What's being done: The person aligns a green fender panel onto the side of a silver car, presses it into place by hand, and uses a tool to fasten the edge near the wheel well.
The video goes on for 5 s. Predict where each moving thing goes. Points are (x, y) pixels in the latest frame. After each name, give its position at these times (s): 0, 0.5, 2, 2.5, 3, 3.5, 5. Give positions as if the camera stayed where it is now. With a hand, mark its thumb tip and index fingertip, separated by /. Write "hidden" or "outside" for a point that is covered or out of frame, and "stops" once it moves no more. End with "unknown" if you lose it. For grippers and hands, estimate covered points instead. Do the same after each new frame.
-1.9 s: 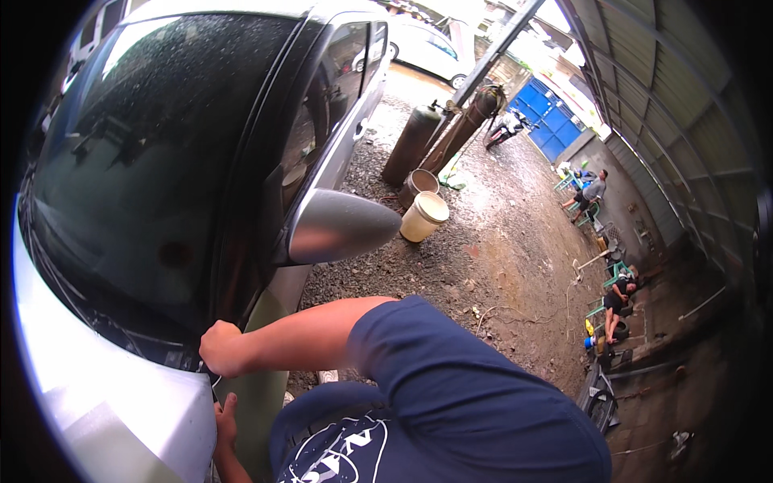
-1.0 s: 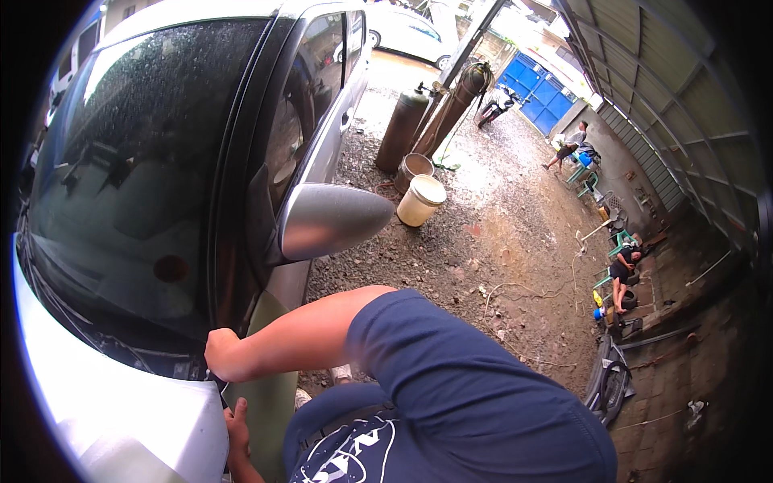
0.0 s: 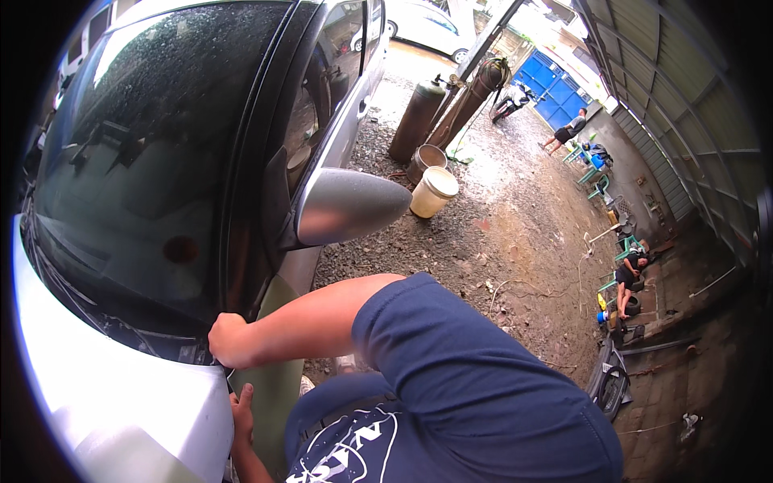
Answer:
green fender panel: (273, 391) (272, 390) (245, 376) (248, 377) (248, 377) (248, 377) (266, 359)
left hand: (246, 386)/(246, 403) (245, 387)/(245, 403) (349, 381)/(329, 375) (378, 399)/(369, 401) (418, 449)/(421, 446) (357, 414)/(355, 412) (309, 358)/(287, 379)
right hand: (239, 356)/(233, 352) (240, 355)/(235, 351) (463, 337)/(461, 339) (449, 349)/(454, 353) (453, 360)/(458, 365) (377, 350)/(376, 354) (305, 332)/(298, 329)

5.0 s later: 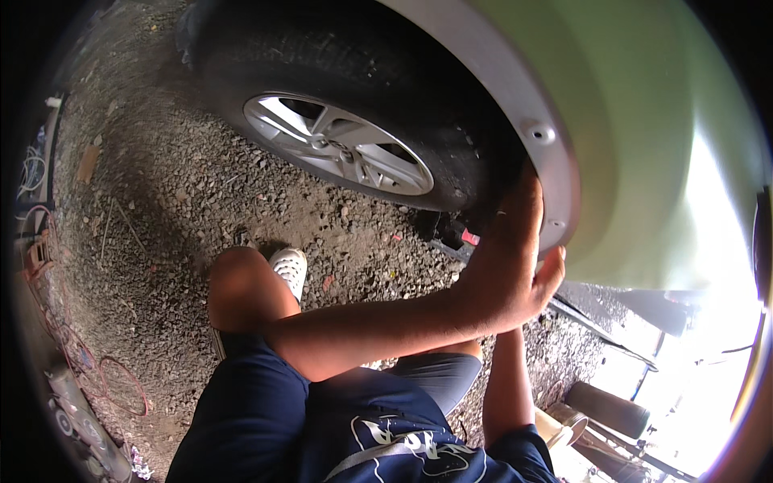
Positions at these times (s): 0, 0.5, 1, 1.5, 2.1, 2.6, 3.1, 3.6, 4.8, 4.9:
green fender panel: (634, 139) (629, 85) (636, 104) (636, 111) (616, 121) (578, 159) (602, 172) (613, 170) (595, 160) (590, 162)
left hand: (556, 258)/(532, 166) (559, 254)/(531, 157) (572, 244)/(546, 190) (566, 250)/(558, 185) (541, 194)/(526, 169) (493, 220)/(492, 196) (473, 236)/(476, 217) (479, 237)/(482, 215) (461, 243)/(460, 220) (465, 247)/(465, 220)
right hand: (511, 258)/(507, 246) (510, 256)/(511, 247) (506, 270)/(508, 262) (504, 273)/(507, 267) (507, 261)/(513, 256) (500, 261)/(507, 257) (506, 272)/(508, 269) (499, 277)/(500, 276) (505, 265)/(517, 259) (504, 266)/(517, 259)

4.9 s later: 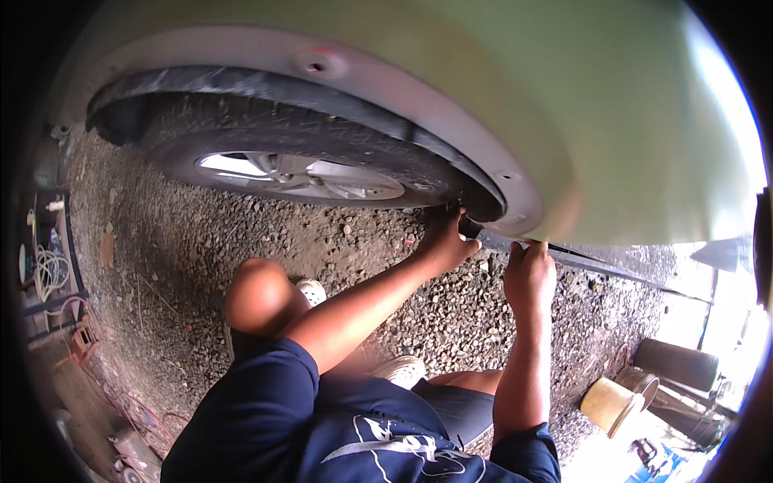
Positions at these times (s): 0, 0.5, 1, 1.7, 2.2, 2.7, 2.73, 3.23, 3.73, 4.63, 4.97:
green fender panel: (568, 91) (405, 42) (417, 0) outside outside outside outside outside outside outside outside
left hand: (471, 236)/(463, 206) (452, 278)/(474, 253) (456, 243)/(498, 225) (471, 250)/(509, 226) (470, 240)/(501, 225) (478, 233)/(489, 219) stops
right hand: (516, 247)/(531, 234) (474, 246)/(469, 239) (484, 207)/(484, 194) (484, 196)/(484, 180) (488, 188)/(485, 174) (478, 180)/(478, 168) stops

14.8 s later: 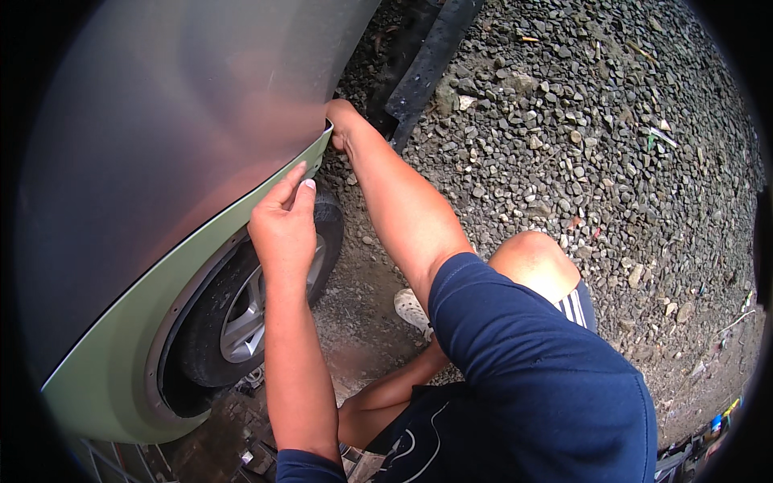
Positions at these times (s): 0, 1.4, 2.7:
green fender panel: (124, 330) (127, 332) (119, 350)
right hand: (307, 100)/(304, 113) (308, 101)/(300, 112) (320, 111)/(312, 115)

